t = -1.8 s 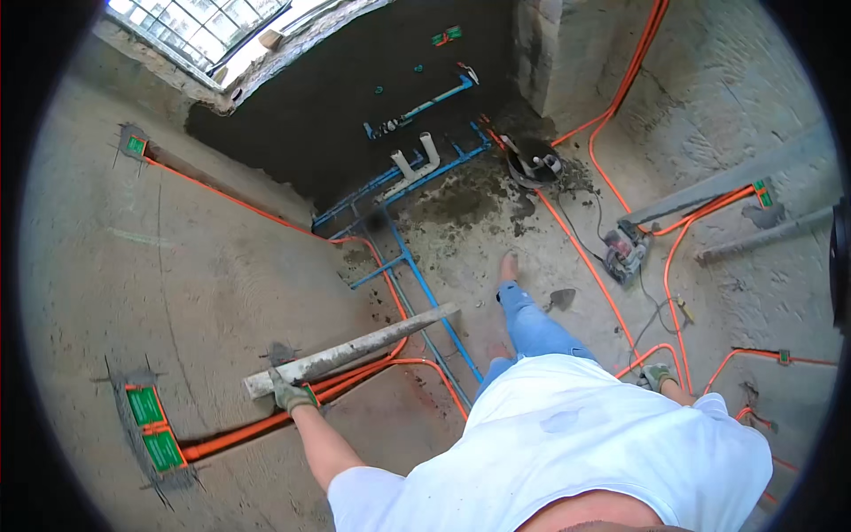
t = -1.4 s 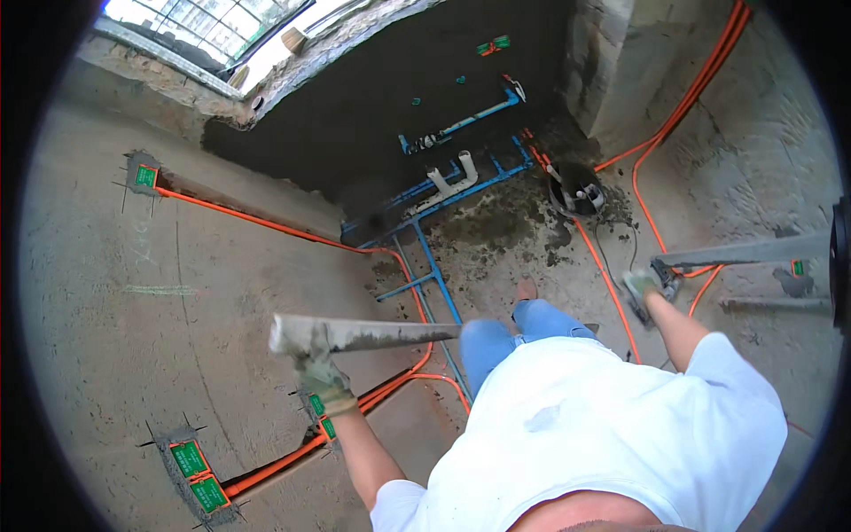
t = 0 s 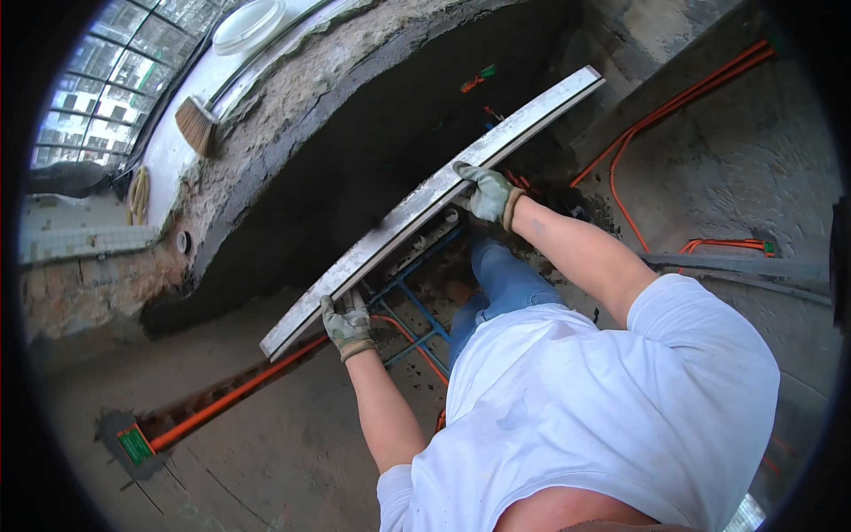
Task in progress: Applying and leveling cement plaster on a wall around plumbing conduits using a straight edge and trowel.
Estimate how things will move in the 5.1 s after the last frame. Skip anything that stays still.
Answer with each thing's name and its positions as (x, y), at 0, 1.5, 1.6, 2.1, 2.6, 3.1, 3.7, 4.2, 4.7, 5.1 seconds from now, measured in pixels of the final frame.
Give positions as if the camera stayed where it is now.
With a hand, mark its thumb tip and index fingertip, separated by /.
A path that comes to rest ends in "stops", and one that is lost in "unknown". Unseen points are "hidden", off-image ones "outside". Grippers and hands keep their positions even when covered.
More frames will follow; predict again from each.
long aluminium straight edge: (419, 206) (308, 101) (321, 146) (386, 200) (410, 170) (416, 157) (411, 150) (426, 129) (397, 138) (378, 155)
left hand: (323, 297)/(329, 288) (303, 149)/(292, 131) (260, 168)/(265, 162) (307, 256)/(310, 236) (326, 230)/(330, 225) (337, 221)/(339, 213) (319, 226)/(323, 219) (347, 195)/(353, 186) (309, 218)/(309, 211) (278, 253)/(281, 245)
right hand: (460, 167)/(458, 164) (333, 115)/(335, 93) (307, 164)/(298, 144) (462, 158)/(452, 178) (458, 129)/(453, 127) (463, 118)/(458, 116) (459, 112)/(452, 107) (496, 82)/(490, 78) (466, 85)/(464, 81) (436, 105)/(436, 99)

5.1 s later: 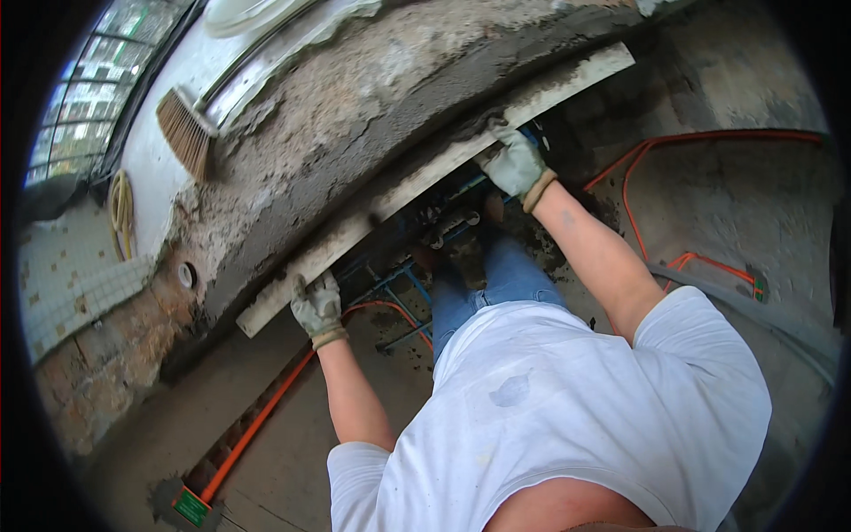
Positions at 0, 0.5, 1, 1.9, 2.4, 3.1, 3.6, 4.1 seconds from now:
long aluminium straight edge: (423, 180) (459, 211) (449, 224) (435, 227) (444, 218) (460, 207) (454, 164) (473, 149)
left hand: (299, 278)/(301, 268) (366, 259)/(375, 250) (360, 271)/(368, 263) (356, 272)/(364, 264) (351, 266)/(363, 258) (362, 256)/(368, 246) (376, 213)/(386, 198) (399, 197)/(405, 187)
right hand: (497, 131)/(497, 122) (517, 177)/(519, 186) (480, 109)/(483, 104) (496, 110)/(493, 112) (594, 276)/(594, 273) (533, 166)/(523, 164) (516, 118)/(514, 111) (537, 102)/(528, 92)

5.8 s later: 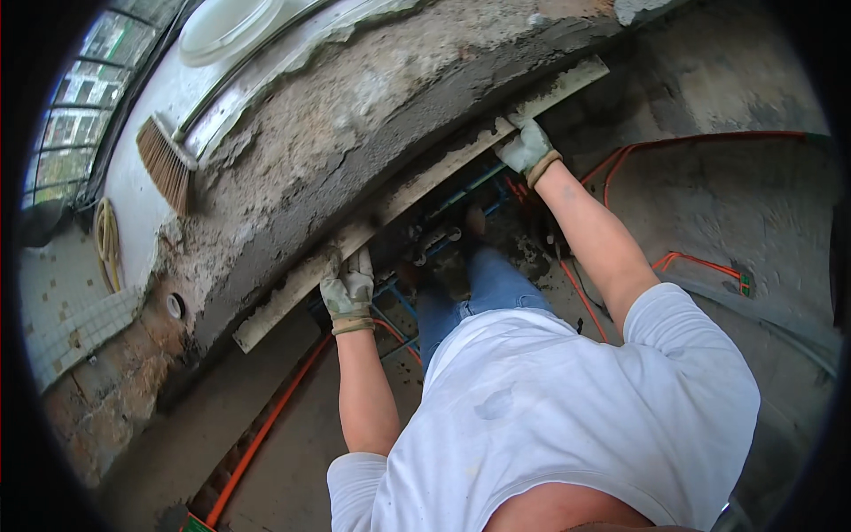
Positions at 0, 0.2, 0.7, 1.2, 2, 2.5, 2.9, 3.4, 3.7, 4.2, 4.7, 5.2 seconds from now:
long aluminium straight edge: (412, 193) (438, 170) (441, 169) (399, 196) (339, 244) (364, 225) (395, 200) (460, 149) (452, 158) (397, 206) (426, 186) (430, 186)
left hand: (332, 253)/(329, 244) (362, 226)/(363, 217) (379, 215)/(378, 210) (326, 261)/(333, 250) (270, 305)/(272, 299) (287, 292)/(289, 282) (277, 296)/(282, 283) (355, 225)/(364, 218) (381, 212)/(387, 200) (302, 281)/(309, 267) (350, 236)/(354, 223) (375, 228)/(377, 218)
right hand: (510, 115)/(503, 110) (536, 93)/(527, 88) (553, 83)/(547, 78) (517, 99)/(516, 95) (454, 139)/(452, 135) (489, 121)/(485, 118) (481, 131)/(479, 122) (553, 79)/(552, 74) (563, 74)/(564, 73) (482, 136)/(483, 132) (510, 123)/(509, 119) (516, 119)/(511, 117)

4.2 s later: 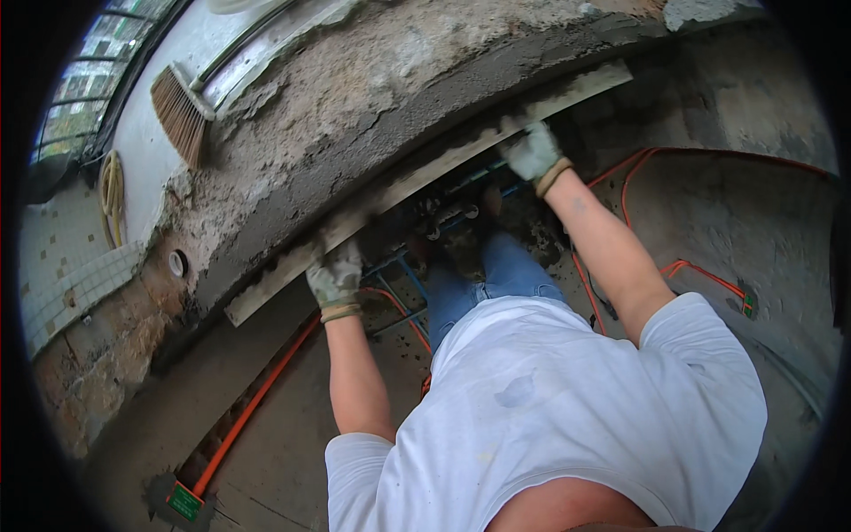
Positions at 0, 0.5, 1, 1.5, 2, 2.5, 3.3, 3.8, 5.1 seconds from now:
long aluminium straight edge: (423, 176) (454, 158) (456, 159) (425, 179) (437, 180) (438, 176) (466, 157) (419, 183) (470, 288)
left hand: (315, 245)/(323, 231) (369, 202)/(375, 188) (395, 196)/(398, 185) (346, 228)/(349, 218) (359, 224)/(362, 215) (354, 225)/(355, 216) (393, 194)/(403, 180) (335, 237)/(334, 228) (404, 337)/(385, 308)
right hand: (518, 115)/(519, 111) (545, 105)/(544, 102) (550, 103)/(545, 100) (490, 139)/(488, 134) (490, 146)/(488, 145) (492, 142)/(487, 140) (537, 109)/(532, 105) (488, 140)/(486, 137) (556, 239)/(554, 237)

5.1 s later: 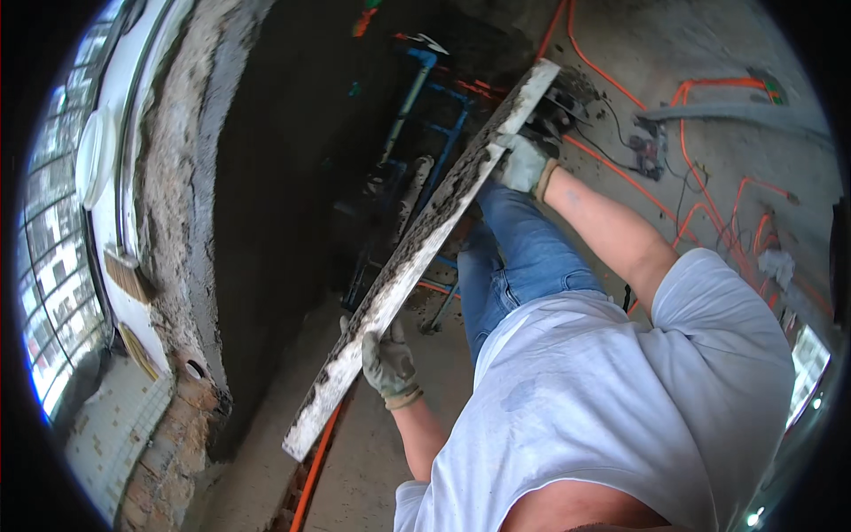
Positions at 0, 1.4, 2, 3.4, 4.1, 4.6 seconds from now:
long aluminium straight edge: (415, 250) (552, 91) (444, 223) (353, 141) (358, 131) (359, 127)
left hand: (367, 338)/(344, 318) (565, 92)/(523, 67) (391, 328)/(386, 313) (322, 226)/(322, 215) (328, 216)/(326, 204) (326, 220)/(327, 207)
right hand: (493, 136)/(491, 135) (606, 220)/(595, 225) (519, 108)/(516, 110) (382, 61)/(378, 60) stops

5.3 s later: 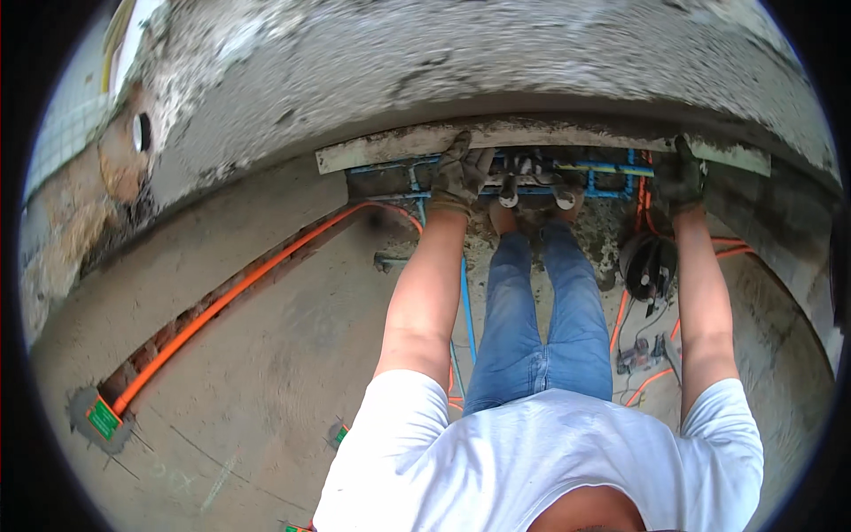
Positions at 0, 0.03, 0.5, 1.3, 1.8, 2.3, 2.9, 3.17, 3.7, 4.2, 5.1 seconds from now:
long aluminium straight edge: (548, 134) (543, 133) (476, 135) (529, 129) (592, 131) (553, 129) (581, 131) (492, 130) (527, 132) (632, 141) (716, 156)
left hand: (453, 138)/(463, 129) (444, 139)/(455, 130) (366, 149)/(369, 143) (384, 143)/(395, 135) (476, 136)/(490, 124) (389, 149)/(396, 136) (478, 136)/(482, 121) (363, 155)/(370, 141) (351, 157)/(361, 139) (435, 140)/(450, 122) (571, 137)/(572, 130)
right hand: (678, 138)/(674, 129) (673, 138)/(670, 129) (587, 131)/(582, 121) (607, 133)/(605, 124) (697, 144)/(696, 138) (648, 136)/(648, 129) (737, 151)/(735, 143) (659, 131)/(658, 122) (705, 143)/(706, 132) (774, 166)/(775, 157) (810, 186)/(809, 178)

